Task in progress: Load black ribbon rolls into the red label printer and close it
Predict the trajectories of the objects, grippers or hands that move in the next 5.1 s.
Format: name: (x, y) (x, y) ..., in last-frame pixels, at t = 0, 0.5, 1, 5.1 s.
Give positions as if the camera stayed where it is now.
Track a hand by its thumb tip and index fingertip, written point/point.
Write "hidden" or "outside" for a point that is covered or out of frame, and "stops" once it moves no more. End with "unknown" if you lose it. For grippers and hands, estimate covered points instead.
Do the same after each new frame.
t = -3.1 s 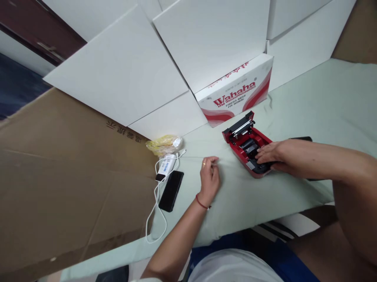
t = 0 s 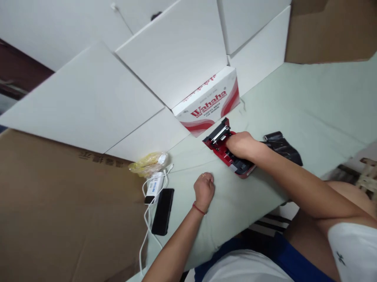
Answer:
left hand: (207, 184)/(211, 184) (208, 184)/(213, 184) (208, 183)/(213, 184) (207, 170)/(210, 170)

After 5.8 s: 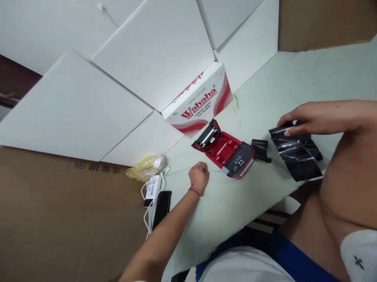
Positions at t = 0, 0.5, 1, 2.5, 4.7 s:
black ribbon roll: (283, 132) (281, 145) (299, 167) stops
black ribbon roll: (260, 147) (260, 147) hidden (223, 150) hidden
left hand: (202, 172)/(207, 173) (202, 171)/(207, 172) (202, 171)/(207, 172) (203, 172)/(209, 172) (229, 171)/(218, 165)
right hand: (282, 132)/(276, 133) (265, 138)/(260, 136) unknown

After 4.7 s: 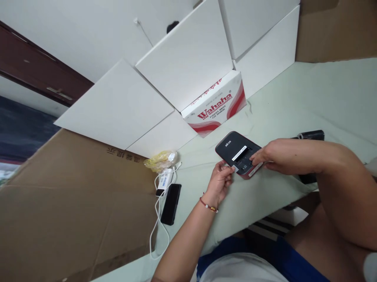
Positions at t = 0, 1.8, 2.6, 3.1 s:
black ribbon roll: (308, 170) (308, 170) (299, 148) (243, 151)
black ribbon roll: hidden (280, 148) (276, 155) hidden
left hand: (239, 168)/(228, 163) (222, 196)/(228, 199) stops
right hand: (268, 167)/(255, 174) (280, 153)/(272, 153) (308, 149)/(291, 148) (246, 149)/(240, 151)

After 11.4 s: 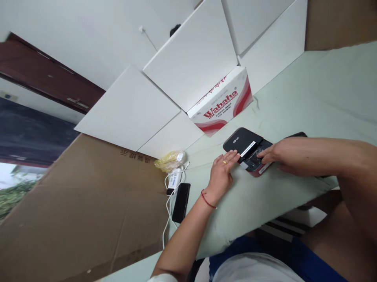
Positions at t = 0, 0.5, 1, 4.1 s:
red and black label printer: (249, 151) (248, 153) (249, 152) (242, 147)
left hand: (225, 170)/(240, 154) (231, 169)/(241, 158) (248, 171)/(237, 161) (218, 162)/(221, 164)

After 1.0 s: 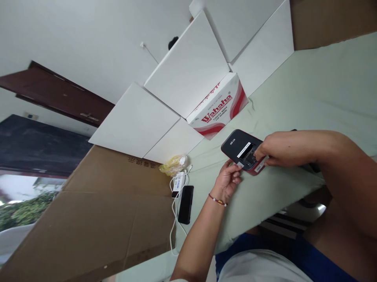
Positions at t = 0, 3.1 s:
red and black label printer: (244, 152) (236, 148)
left hand: (243, 170)/(234, 161) (218, 164)/(222, 165)
right hand: (271, 162)/(264, 170) (267, 151)/(258, 153)

